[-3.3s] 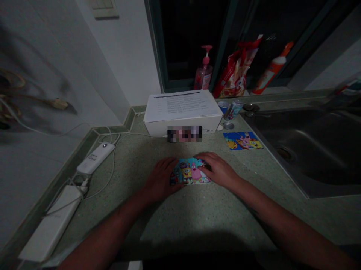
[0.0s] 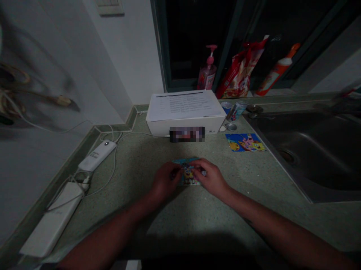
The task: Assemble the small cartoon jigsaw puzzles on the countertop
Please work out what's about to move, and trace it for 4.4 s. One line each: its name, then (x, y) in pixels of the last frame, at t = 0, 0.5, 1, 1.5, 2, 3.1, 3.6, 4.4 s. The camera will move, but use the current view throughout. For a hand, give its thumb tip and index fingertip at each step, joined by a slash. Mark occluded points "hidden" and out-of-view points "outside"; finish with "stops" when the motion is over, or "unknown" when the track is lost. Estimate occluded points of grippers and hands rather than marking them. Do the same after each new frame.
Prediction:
left hand: (180, 170)/(181, 170) (181, 171)/(183, 169) (182, 179)/(186, 168) (181, 177)/(186, 168) (181, 177)/(186, 168) (186, 186)/(185, 167) stops
right hand: (194, 169)/(188, 166) (196, 166)/(189, 163) (201, 166)/(193, 161) (199, 165)/(191, 157) (202, 165)/(193, 158) (207, 162)/(202, 157) (210, 158)/(205, 155) (207, 161)/(202, 158)

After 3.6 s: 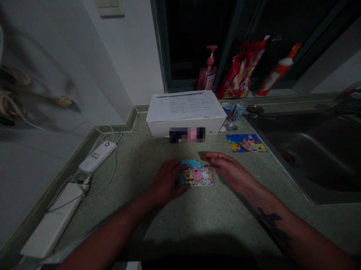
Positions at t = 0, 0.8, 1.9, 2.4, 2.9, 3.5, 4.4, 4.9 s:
left hand: (186, 186)/(186, 167) (186, 186)/(187, 168) (188, 190)/(188, 168) (193, 188)/(194, 173) (193, 182)/(194, 180) (189, 175)/(188, 175) (185, 173)/(186, 172) (185, 174)/(187, 172)
right hand: (210, 159)/(205, 156) (207, 162)/(202, 158) (202, 171)/(199, 161) (200, 170)/(200, 162) (195, 174)/(193, 169) (194, 176)/(195, 178) (193, 173)/(191, 172) (191, 174)/(191, 176)

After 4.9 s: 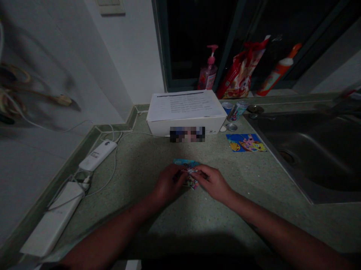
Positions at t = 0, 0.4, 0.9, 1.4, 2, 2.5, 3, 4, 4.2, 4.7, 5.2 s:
left hand: (185, 173)/(187, 172) (187, 174)/(188, 172) (188, 175)/(189, 172) (184, 172)/(186, 171) (183, 171)/(186, 171) (186, 173)/(186, 174) (183, 179)/(185, 166) (184, 186)/(188, 170) stops
right hand: (192, 173)/(191, 175) (193, 173)/(190, 174) (192, 173)/(191, 174) (196, 172)/(190, 171) (197, 170)/(191, 169) (193, 174)/(190, 172) (197, 169)/(191, 163) (192, 162)/(186, 157) (194, 162)/(187, 157) (192, 161)/(187, 157) (189, 164)/(182, 159)

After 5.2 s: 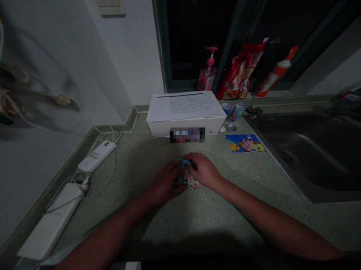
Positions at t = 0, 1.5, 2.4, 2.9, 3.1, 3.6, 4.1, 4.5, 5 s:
left hand: (184, 186)/(186, 173) (182, 181)/(184, 164) (183, 183)/(186, 169) (184, 183)/(187, 170) (183, 183)/(186, 171) (185, 182)/(187, 174) (182, 176)/(187, 169) (179, 174)/(182, 164) (179, 172)/(182, 165)

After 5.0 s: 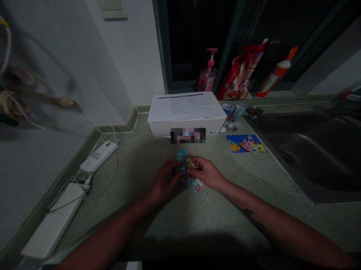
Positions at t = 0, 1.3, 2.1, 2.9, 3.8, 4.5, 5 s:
left hand: (180, 172)/(183, 165) (179, 170)/(182, 168) (184, 173)/(184, 169) (182, 173)/(184, 172) (186, 185)/(194, 170) (181, 173)/(183, 171) (179, 171)/(182, 171)

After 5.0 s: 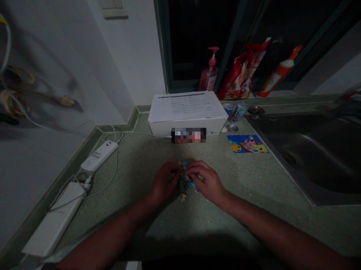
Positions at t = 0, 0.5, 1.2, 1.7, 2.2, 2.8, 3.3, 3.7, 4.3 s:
left hand: (180, 171)/(182, 172) (181, 172)/(183, 172) (179, 175)/(183, 167) (182, 180)/(186, 169) (181, 176)/(187, 169) (179, 171)/(186, 167) (183, 178)/(187, 171) (175, 169)/(179, 165) (178, 172)/(182, 167)
right hand: (191, 172)/(186, 174) (189, 174)/(183, 168) (189, 178)/(182, 169) (193, 169)/(185, 168) (191, 182)/(187, 164) (195, 177)/(189, 174) (196, 172)/(188, 169) (177, 196)/(178, 165) (186, 180)/(179, 176)

